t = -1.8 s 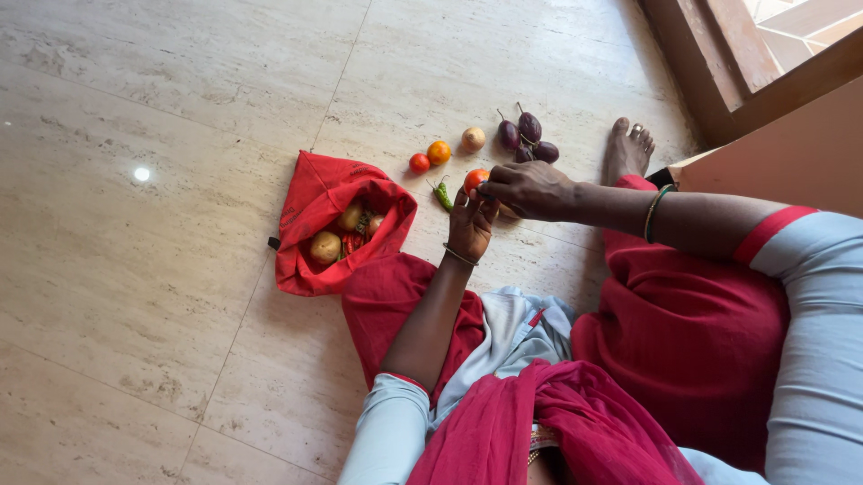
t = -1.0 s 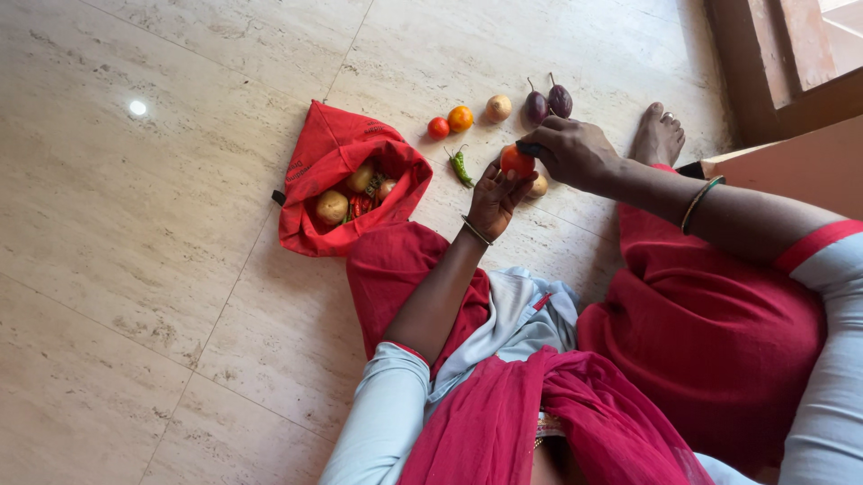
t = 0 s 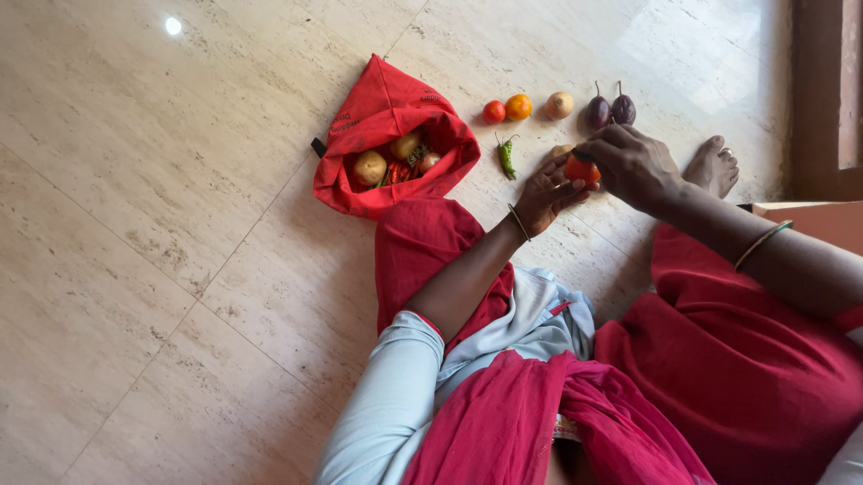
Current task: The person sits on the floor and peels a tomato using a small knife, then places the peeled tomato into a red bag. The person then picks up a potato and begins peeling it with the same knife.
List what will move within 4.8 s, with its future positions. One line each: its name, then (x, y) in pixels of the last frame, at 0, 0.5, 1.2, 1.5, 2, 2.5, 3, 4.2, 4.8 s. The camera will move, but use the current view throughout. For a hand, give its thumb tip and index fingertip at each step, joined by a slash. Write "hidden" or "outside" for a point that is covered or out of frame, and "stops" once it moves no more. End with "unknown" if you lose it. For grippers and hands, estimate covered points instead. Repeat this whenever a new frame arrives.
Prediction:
large red tomato: (581, 170) (583, 176) (569, 166) (572, 170) (573, 171) (569, 173) (560, 174) (558, 165) (554, 163)
left hand: (577, 186)/(580, 154) (570, 180)/(575, 152) (562, 176)/(562, 147) (570, 183)/(565, 153) (573, 188)/(567, 153) (576, 188)/(568, 151) (569, 191)/(565, 161) (563, 183)/(558, 146) (560, 178)/(555, 147)
right hand: (591, 162)/(579, 151) (584, 162)/(576, 150) (583, 169)/(566, 160) (589, 164)/(571, 157) (591, 163)/(572, 156) (586, 167)/(568, 159) (575, 177)/(554, 164) (576, 155)/(564, 149) (573, 165)/(558, 154)

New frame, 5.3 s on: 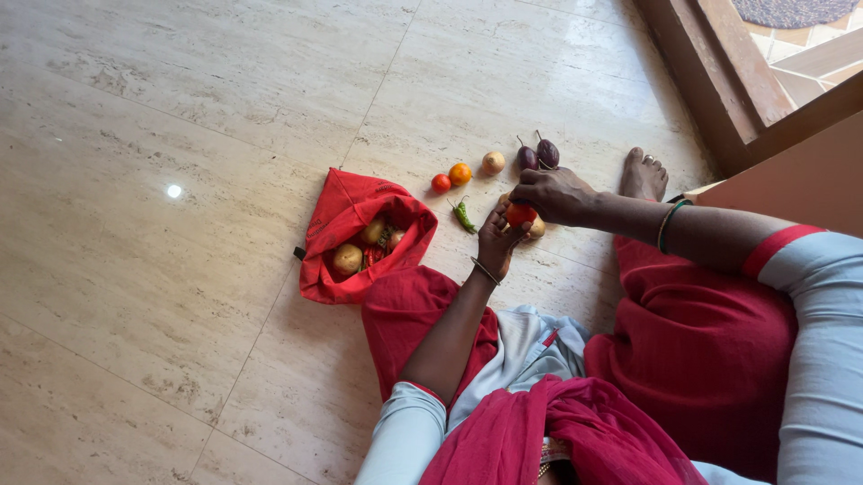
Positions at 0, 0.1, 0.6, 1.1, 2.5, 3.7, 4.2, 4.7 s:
right hand: (526, 204)/(513, 196) (529, 208)/(510, 203) (526, 208)/(512, 203) (529, 206)/(512, 201) (516, 223)/(508, 219) (524, 225)/(506, 220) (526, 231)/(502, 232) (527, 223)/(508, 220)

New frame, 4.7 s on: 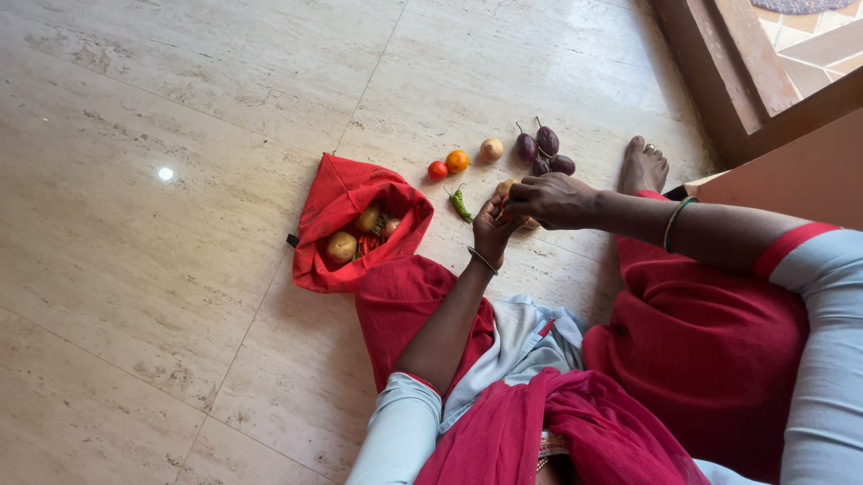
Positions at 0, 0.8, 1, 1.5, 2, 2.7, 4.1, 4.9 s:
large red tomato: (507, 210) (463, 177) (435, 152) stops
red cloth bag: (356, 222) (356, 222) (356, 222) (356, 222) (356, 222) (356, 222) (334, 222) (337, 222)
left hand: (524, 216)/(511, 193) (478, 183)/(455, 166) (448, 158)/(425, 143) (437, 158)/(419, 143) (432, 159)/(406, 144) (390, 258)/(391, 272) (328, 228)/(332, 205) (370, 227)/(360, 214)
right hand: (526, 215)/(507, 211) (539, 199)/(521, 197) (537, 200)/(522, 195) (536, 194)/(524, 191) (534, 194)/(521, 190) (525, 183)/(514, 182) (526, 193)/(511, 193) (520, 189)/(502, 187)

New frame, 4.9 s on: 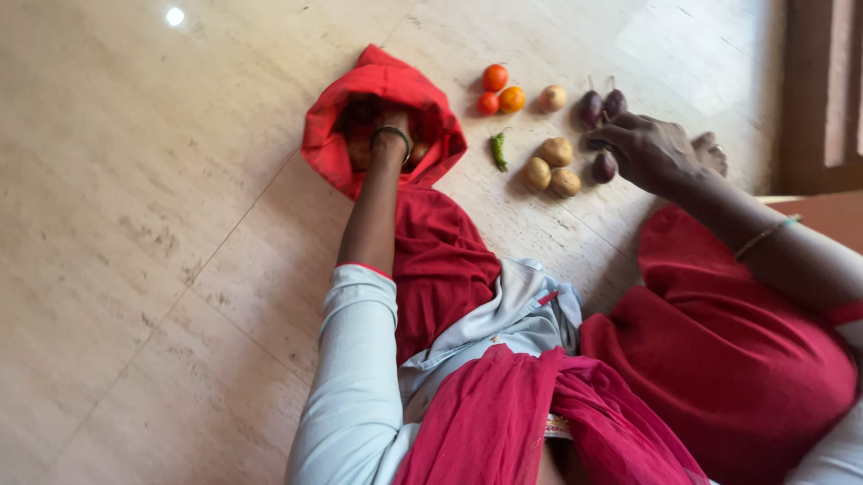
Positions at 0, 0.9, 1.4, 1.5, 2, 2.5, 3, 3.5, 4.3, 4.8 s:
light brown potato: hidden (542, 160) (558, 177) (545, 163) (561, 171) (566, 175) (573, 181) (575, 181) (574, 181) (578, 190)
small dark blue knife: hidden (575, 162) (571, 166) (563, 173) (576, 171) (579, 168) (596, 185) (608, 185) (596, 189) (600, 187)
red cloth bag: (382, 123) (425, 132) stops
left hand: (410, 140)/(403, 122) (523, 154)/(536, 134) (549, 179)/(555, 157) (539, 173)/(543, 150) (548, 180)/(558, 156) (551, 184)/(560, 157) (566, 193)/(575, 164) (571, 196)/(572, 159) (560, 195)/(568, 164) (567, 199)/(574, 170)
right hand: (607, 149)/(589, 140) (583, 164)/(572, 157) (583, 183)/(566, 171) (576, 194)/(557, 184) (584, 177)/(569, 168) (596, 179)/(573, 161) (607, 188)/(591, 183) (617, 190)/(602, 183) (611, 198)/(595, 188) (617, 193)/(597, 181)

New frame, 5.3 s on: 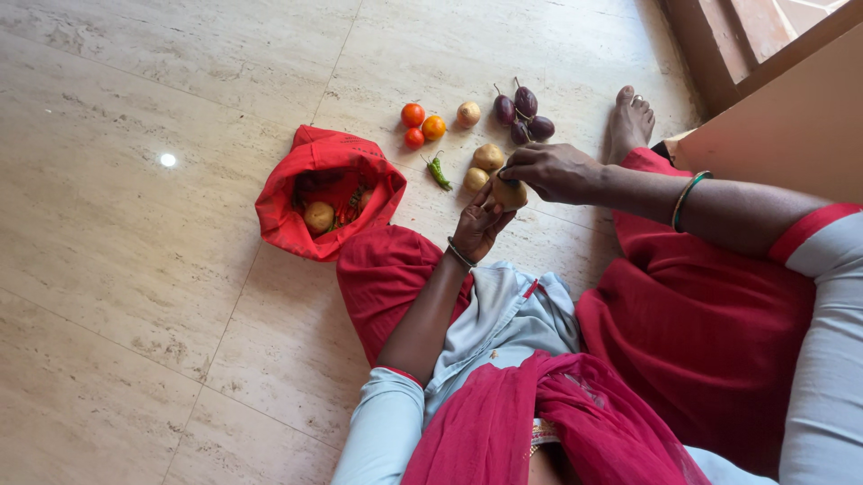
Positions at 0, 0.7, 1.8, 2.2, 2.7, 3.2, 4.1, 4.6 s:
light brown potato: (508, 190) (502, 189) (506, 190) (508, 191) (499, 186) (491, 187) (514, 193) (506, 190)
right hand: (528, 182)/(503, 176) (521, 187)/(498, 182) (530, 186)/(503, 182) (534, 183)/(505, 179) (527, 190)/(503, 191) (526, 198)/(501, 199) (537, 182)/(504, 174) (534, 187)/(501, 186)

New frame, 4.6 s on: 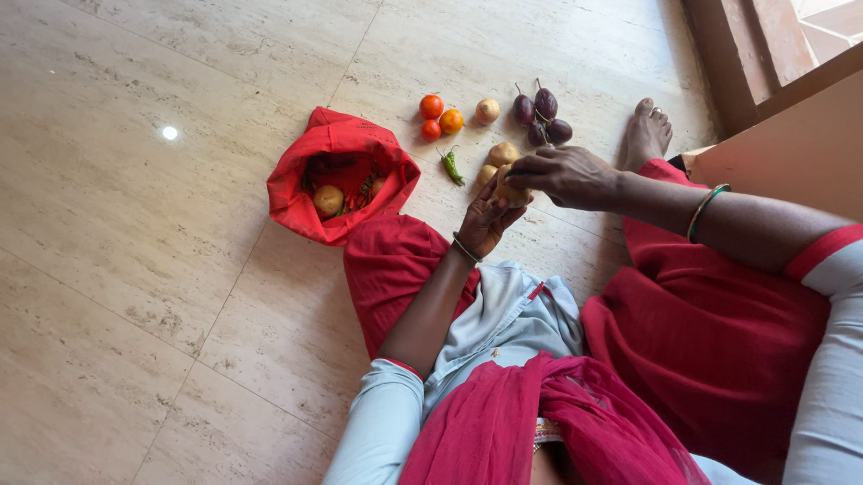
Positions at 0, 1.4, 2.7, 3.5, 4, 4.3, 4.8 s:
light brown potato: (512, 187) (519, 190) (517, 186) (515, 186) (528, 198) stops
small dark blue knife: (515, 182) (519, 179) (516, 174) (520, 185) (533, 188) (529, 186) (527, 192)
left hand: (502, 201)/(503, 169) (508, 202)/(508, 172) (505, 199)/(508, 165) (505, 200)/(509, 171) (514, 206)/(524, 183) (513, 210)/(522, 186) (510, 204)/(514, 179)
right hand: (542, 185)/(510, 182) (546, 185)/(515, 179) (544, 184)/(513, 181) (552, 194)/(513, 193) (569, 200)/(527, 194) (564, 197)/(524, 188) (560, 198)/(524, 197)

